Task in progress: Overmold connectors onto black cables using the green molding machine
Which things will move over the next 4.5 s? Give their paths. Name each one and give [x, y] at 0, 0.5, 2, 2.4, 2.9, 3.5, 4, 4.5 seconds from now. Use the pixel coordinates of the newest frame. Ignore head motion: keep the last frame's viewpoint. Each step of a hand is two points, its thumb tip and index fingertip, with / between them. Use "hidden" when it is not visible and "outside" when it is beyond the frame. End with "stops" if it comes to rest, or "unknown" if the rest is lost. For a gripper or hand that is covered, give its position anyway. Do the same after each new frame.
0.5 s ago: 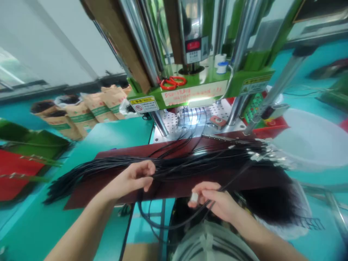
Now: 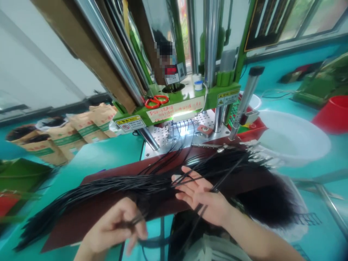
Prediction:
bunch of black cables with bare metal connectors: [182, 233] [206, 204] [212, 200] [215, 207] [217, 206] [211, 209] [199, 198] [195, 200]
left hand: [132, 229]/[136, 221] [188, 242]/[194, 248] [215, 206]/[213, 207] [222, 225]/[220, 223] [227, 190]/[229, 202] [227, 179]/[226, 189] [207, 174]/[208, 179] [205, 170]/[206, 176]
right hand: [198, 196]/[186, 169] [213, 169]/[210, 170] [226, 181]/[214, 165] [209, 194]/[200, 198] [223, 161]/[213, 167] [211, 168]/[199, 168] [225, 150]/[227, 153] [230, 145]/[227, 145]

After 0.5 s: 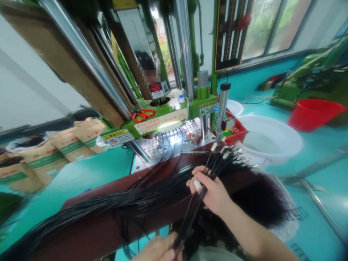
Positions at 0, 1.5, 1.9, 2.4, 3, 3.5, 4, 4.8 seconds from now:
bunch of black cables with bare metal connectors: [193, 209] [199, 204] [202, 211] [203, 209] [198, 213] [188, 205] [184, 207] [201, 205]
metal connector holder bar: [197, 153] [197, 153] [197, 153] [197, 153] [197, 153] [200, 152] [200, 152] [205, 165]
left hand: [177, 252]/[185, 259] [201, 209]/[201, 211] [209, 228]/[208, 227] [212, 193]/[216, 204] [211, 182]/[212, 192] [194, 179]/[197, 184] [192, 176]/[194, 182] [212, 184]/[210, 186]
right hand: [197, 174]/[195, 175] [209, 184]/[199, 170] [196, 198]/[188, 204] [206, 165]/[198, 172] [196, 173]/[187, 174] [211, 155]/[214, 158] [215, 150]/[214, 150] [216, 173]/[209, 170]

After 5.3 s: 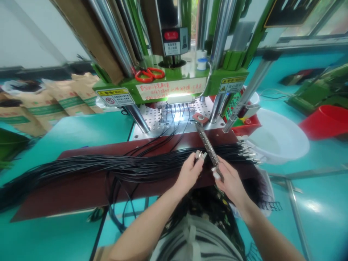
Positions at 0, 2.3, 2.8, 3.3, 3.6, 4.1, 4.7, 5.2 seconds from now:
bunch of black cables with bare metal connectors: [195, 187] [193, 182] [192, 182] [192, 180] [191, 179] stops
metal connector holder bar: [208, 149] [203, 150] [201, 152] [201, 152] [201, 152] [202, 152] [200, 154] [200, 154]
left hand: [205, 161]/[203, 163] [200, 153]/[197, 161] [194, 152]/[193, 157] [195, 152]/[189, 158] [194, 151]/[188, 158] [186, 145]/[186, 155] [187, 146]/[183, 156] [187, 146]/[183, 158]
right hand: [218, 162]/[214, 156] [215, 165]/[211, 158] [212, 167]/[208, 159] stops

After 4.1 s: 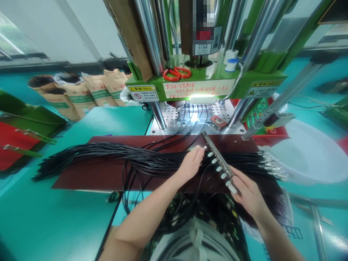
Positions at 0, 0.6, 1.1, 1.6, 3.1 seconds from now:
bunch of black cables with bare metal connectors: [206, 181] [204, 182] [203, 182] [199, 183] [196, 191]
metal connector holder bar: [219, 157] [216, 159] [216, 160] [212, 162] [216, 176]
right hand: [232, 174]/[226, 166] [231, 175]/[223, 167] [231, 175]/[223, 167] [226, 181]/[220, 168] [252, 184]/[240, 171]

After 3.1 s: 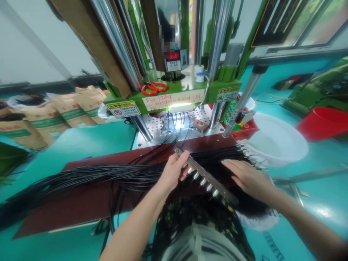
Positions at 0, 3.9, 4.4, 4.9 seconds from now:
bunch of black cables with bare metal connectors: [190, 194] [213, 160] stops
metal connector holder bar: [206, 175] [222, 153] stops
bunch of black cables with overmolded plugs: [171, 142] [178, 142] [176, 139] [176, 137]
left hand: [188, 151]/[189, 163] [180, 135]/[173, 137] [178, 133]/[173, 137] [178, 129]/[185, 131]

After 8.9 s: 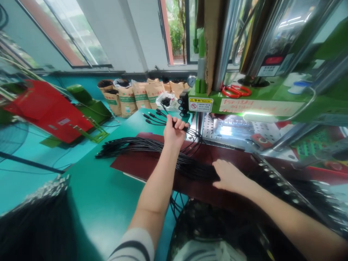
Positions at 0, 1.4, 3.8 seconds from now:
bunch of black cables with bare metal connectors: [275, 190] [275, 190] [234, 158]
bunch of black cables with overmolded plugs: [174, 125] [141, 141] hidden
left hand: [168, 114]/[174, 121] [128, 125]/[125, 126] [250, 152]/[247, 156]
right hand: [215, 184]/[214, 170] [220, 179]/[212, 163] unknown

